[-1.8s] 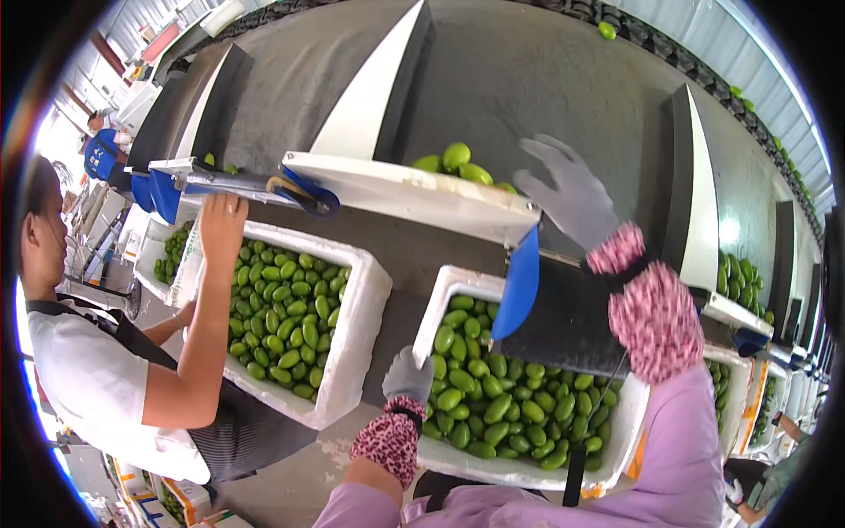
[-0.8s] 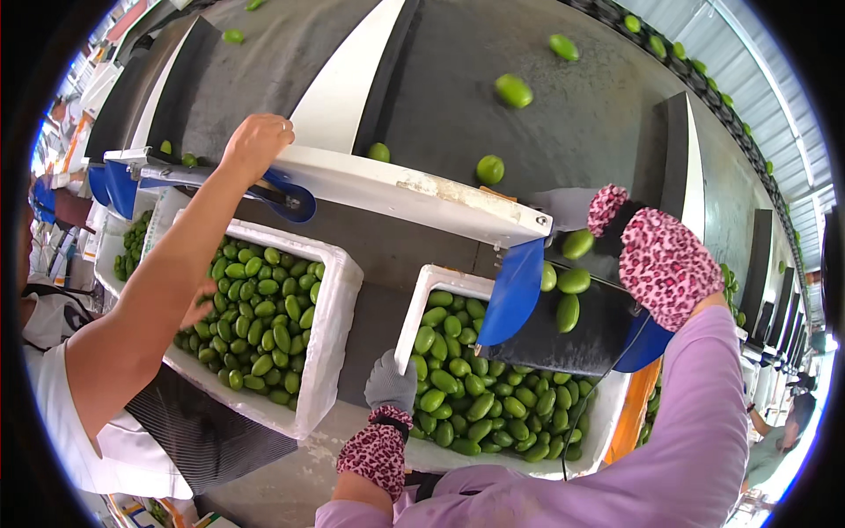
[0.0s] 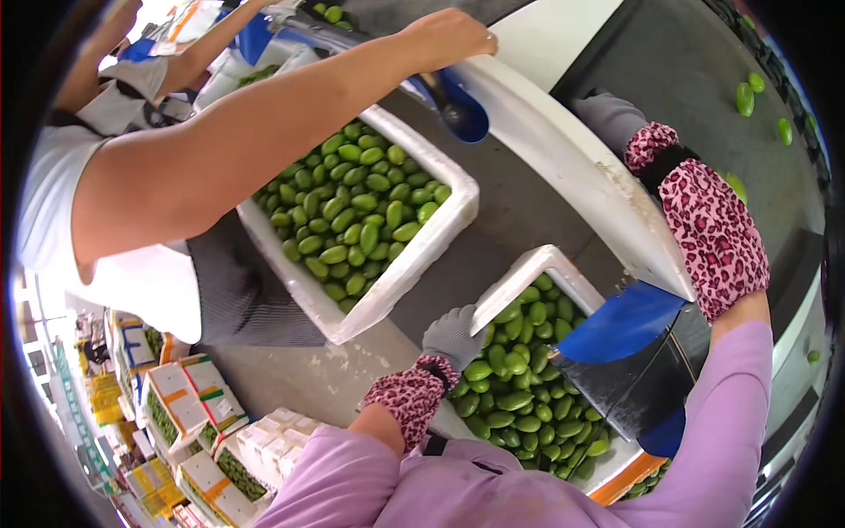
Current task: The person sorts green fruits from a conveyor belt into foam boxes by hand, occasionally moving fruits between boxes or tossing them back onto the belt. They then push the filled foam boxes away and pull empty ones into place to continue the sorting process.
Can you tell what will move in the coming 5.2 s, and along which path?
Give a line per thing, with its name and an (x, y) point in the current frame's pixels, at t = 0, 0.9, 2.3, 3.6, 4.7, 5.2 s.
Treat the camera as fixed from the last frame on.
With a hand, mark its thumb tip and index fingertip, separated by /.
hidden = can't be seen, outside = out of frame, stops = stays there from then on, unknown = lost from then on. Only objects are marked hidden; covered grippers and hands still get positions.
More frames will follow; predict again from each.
black chute flap with blue sides: (640, 376) (640, 376) (663, 377) (673, 343) stops
handful of light green fruits: hidden hidden hidden (510, 439) (497, 453) (472, 420)
left hand: (484, 327)/(472, 310) (483, 323)/(469, 304) (618, 322)/(623, 310) (527, 429)/(523, 432) (501, 432)/(511, 446) (466, 399)/(489, 397)
right hand: (569, 131)/(568, 111) (630, 333)/(626, 312) (543, 480)/(559, 471) (610, 395)/(623, 382) (542, 424)/(575, 421) (564, 358)/(581, 357)

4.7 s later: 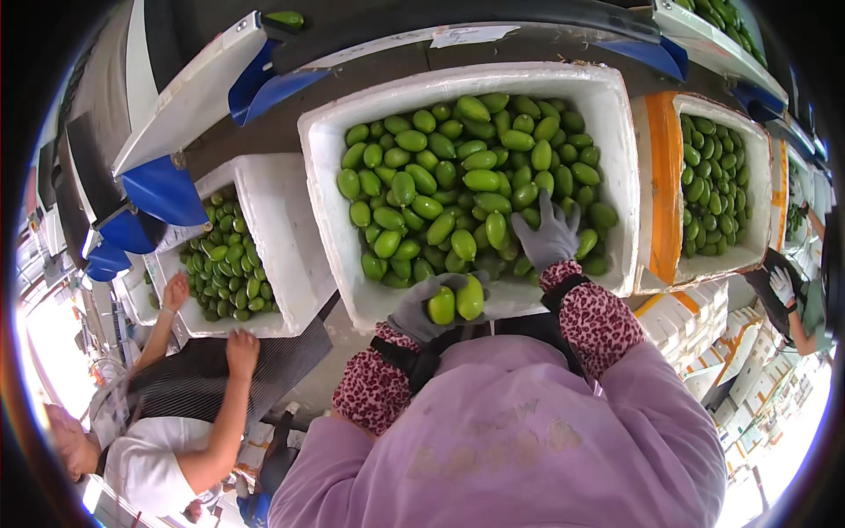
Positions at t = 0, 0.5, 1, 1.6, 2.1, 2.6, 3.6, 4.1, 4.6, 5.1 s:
handful of light green fruits: (456, 301) (397, 294) (424, 281) (432, 325) (427, 323) (555, 355) hidden hidden hidden hidden
left hand: (430, 280)/(468, 281) (363, 286)/(397, 261) (401, 263)/(435, 253) (411, 309)/(455, 313) (398, 306)/(441, 307) (560, 334)/(568, 344) (487, 276)/(502, 275) (495, 214)/(495, 211) (444, 158)/(477, 159) (470, 228)/(468, 195)
right hand: (514, 225)/(548, 192) (446, 157)/(469, 137) (434, 221)/(453, 180) (515, 263)/(507, 225) (531, 149)/(539, 126) (584, 357)/(587, 337) (616, 317)/(614, 295) (578, 236)/(589, 213) (496, 199)/(516, 165) (459, 258)/(445, 227)

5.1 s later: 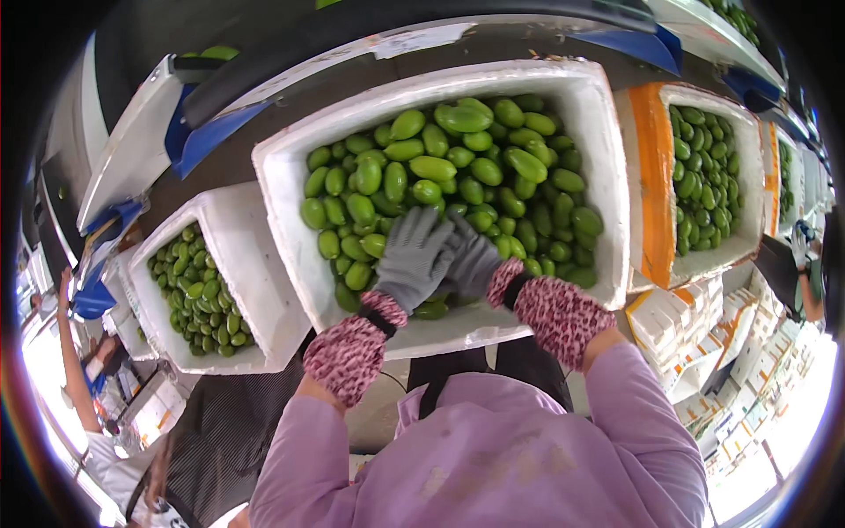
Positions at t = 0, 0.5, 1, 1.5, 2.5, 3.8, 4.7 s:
plump yellow-green fruit: hidden hidden hidden hidden hidden (476, 306) (675, 290)
left hand: (445, 249)/(441, 214) (387, 188)/(366, 167) (410, 275)/(376, 243) (466, 321)/(450, 302) (425, 274)/(395, 278) (440, 301)/(502, 292) (511, 277)/(514, 269)
right hand: (437, 280)/(420, 248) (513, 172)/(513, 137) (510, 299)/(524, 262) (555, 319)/(553, 296) (566, 272)/(571, 266) (563, 275)/(564, 264) (667, 301)/(654, 298)

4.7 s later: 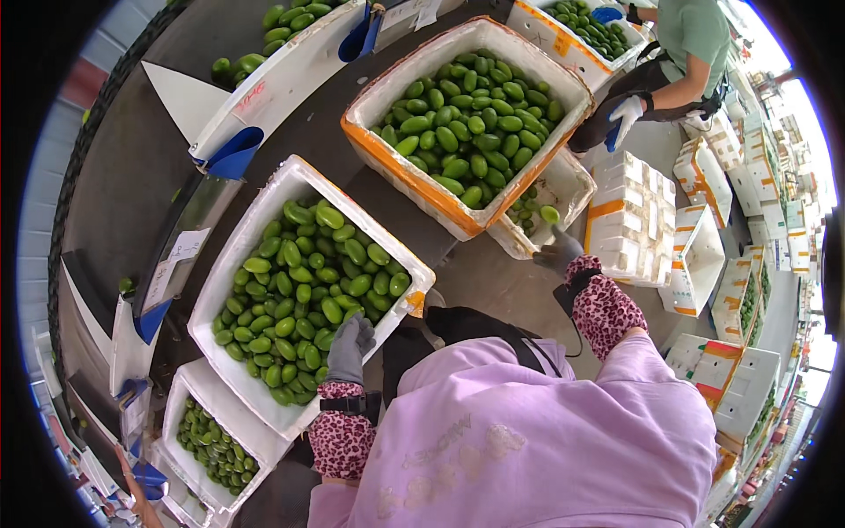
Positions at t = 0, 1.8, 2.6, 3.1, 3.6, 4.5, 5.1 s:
left hand: (350, 320)/(359, 314) (305, 372)/(311, 374) (295, 369)/(300, 371) (303, 387)/(297, 386) (324, 333)/(316, 328) (318, 364)/(306, 365) (316, 373)/(309, 378)
right hand: (547, 230)/(541, 238) (404, 277)/(404, 266) (398, 257)/(387, 246) (389, 331)/(382, 314) (702, 352)/(712, 352) (558, 293)/(571, 286) (522, 222)/(526, 218)

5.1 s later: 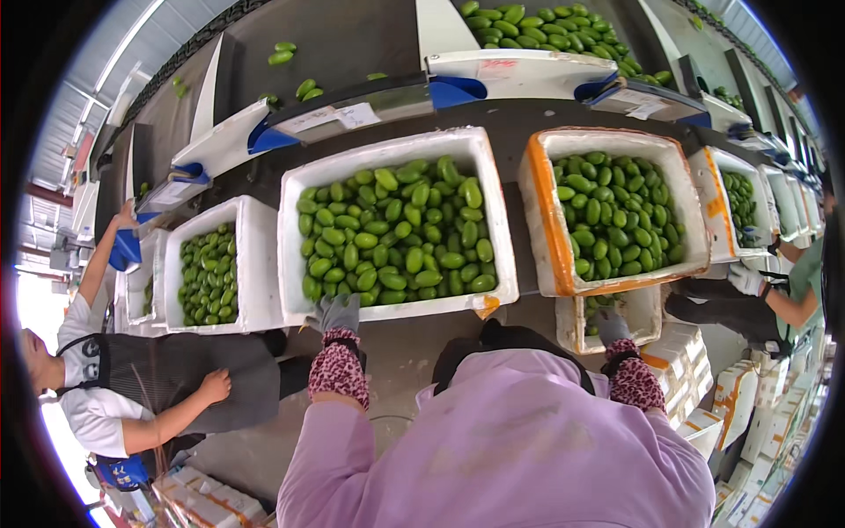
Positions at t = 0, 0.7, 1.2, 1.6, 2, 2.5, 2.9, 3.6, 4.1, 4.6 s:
black chute flap with blue sides: (647, 102) (647, 102) (647, 102) (647, 102) (643, 98) (640, 138) (631, 130) stops
pile of green fruits: (548, 32) (548, 32) (548, 32) (548, 32) (548, 32) (548, 32) (548, 32) (543, 43) (542, 30) (519, 42)
left hand: (356, 297)/(344, 297) (478, 270)/(457, 248) (623, 232)/(638, 219) (606, 210)/(609, 191) (565, 254)/(564, 231) (579, 228)/(568, 203) (575, 130)/(564, 102) (503, 45)/(476, 42) (516, 40)/(498, 42) (518, 38)/(504, 39)
right hand: (596, 313)/(599, 313) (614, 272)/(617, 257) (629, 259)/(619, 240) (636, 189)/(642, 166) (656, 125)/(669, 96) (641, 165)/(638, 147) (660, 142)/(662, 127) (596, 47)/(601, 40) (622, 126)/(618, 123) (557, 24)/(552, 10)

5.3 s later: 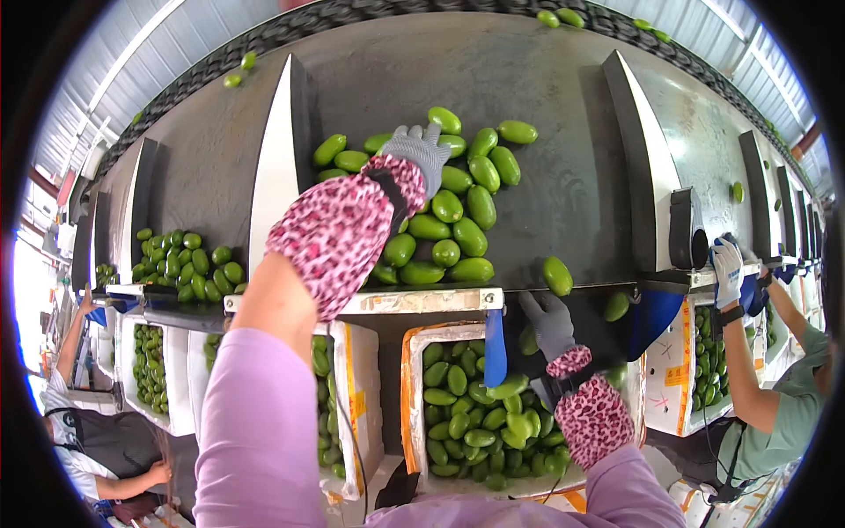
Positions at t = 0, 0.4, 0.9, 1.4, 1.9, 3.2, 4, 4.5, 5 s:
pile of green fruits: (429, 198) (443, 201) (438, 201) (438, 201) (438, 201) (415, 215) (436, 207) (411, 201) (408, 183)
handful of green fruits: hidden hidden (552, 453) (535, 500) hidden hidden hidden hidden hidden
green oval fruit: hidden hidden hidden hidden hidden hidden hidden (522, 404) (541, 492)
left hand: (430, 178)/(438, 151) (436, 175)/(436, 147) (562, 452)/(598, 401) (486, 477)/(505, 446) (406, 291)/(395, 256) (388, 244)/(362, 217) (424, 237)/(430, 242) (386, 190)/(358, 172) (360, 167)/(347, 159)
right hand: (525, 298)/(525, 299) (567, 371)/(559, 353) (575, 419)/(544, 383) (562, 493)/(543, 489) (631, 363)/(652, 346) (565, 490)/(550, 490) (613, 458)/(619, 453) (498, 422)/(523, 410) (560, 488)/(553, 475)

